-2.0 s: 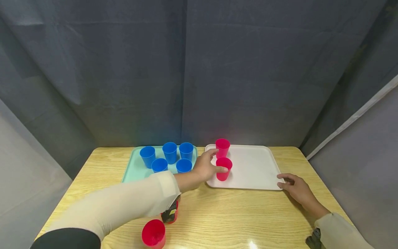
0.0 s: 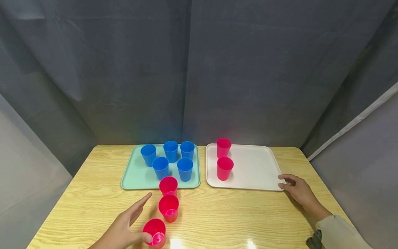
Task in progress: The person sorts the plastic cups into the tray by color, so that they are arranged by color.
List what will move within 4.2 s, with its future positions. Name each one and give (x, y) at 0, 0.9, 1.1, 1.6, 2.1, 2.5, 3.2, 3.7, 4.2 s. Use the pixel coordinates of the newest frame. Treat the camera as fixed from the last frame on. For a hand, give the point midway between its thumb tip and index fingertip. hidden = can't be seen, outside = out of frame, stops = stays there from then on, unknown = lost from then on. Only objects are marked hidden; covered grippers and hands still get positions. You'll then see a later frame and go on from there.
red plastic cup: (155, 234) (154, 233) (154, 233) (156, 235) (164, 238) (185, 234) (223, 197) (239, 171) hidden
left hand: (162, 206) (164, 224) (164, 224) (166, 226) (173, 231) (193, 226) (230, 191) (245, 168) unknown

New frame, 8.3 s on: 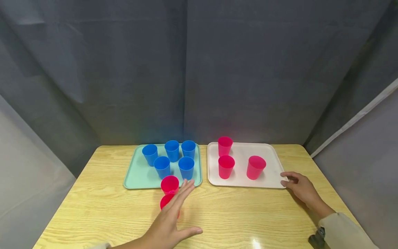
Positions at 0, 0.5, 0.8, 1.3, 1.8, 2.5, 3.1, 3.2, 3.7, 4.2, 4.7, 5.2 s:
red plastic cup: (166, 203) (166, 203) (166, 203) (171, 206) (171, 206) (173, 210) (195, 205) (200, 204) (224, 185) (241, 158) (272, 165) (284, 174)
left hand: (206, 203) (172, 204) (173, 208) (176, 204) (178, 203) (180, 206) (202, 202) (207, 200) (231, 181) (248, 158) (278, 165) (289, 173)

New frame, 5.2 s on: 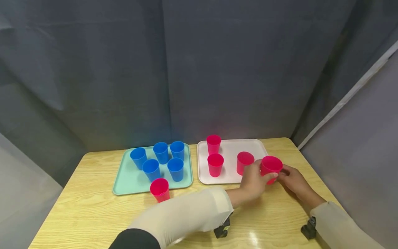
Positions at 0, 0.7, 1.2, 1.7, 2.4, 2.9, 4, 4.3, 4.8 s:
left hand: (276, 167) (277, 165) (271, 161) (271, 162) (272, 174) (256, 186) (157, 194) (147, 189) (156, 187)

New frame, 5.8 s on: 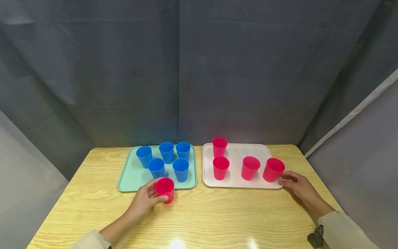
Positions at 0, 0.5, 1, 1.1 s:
red plastic cup: (165, 190) (172, 186) (195, 167) hidden
left hand: (173, 184) (180, 179) (202, 161) unknown

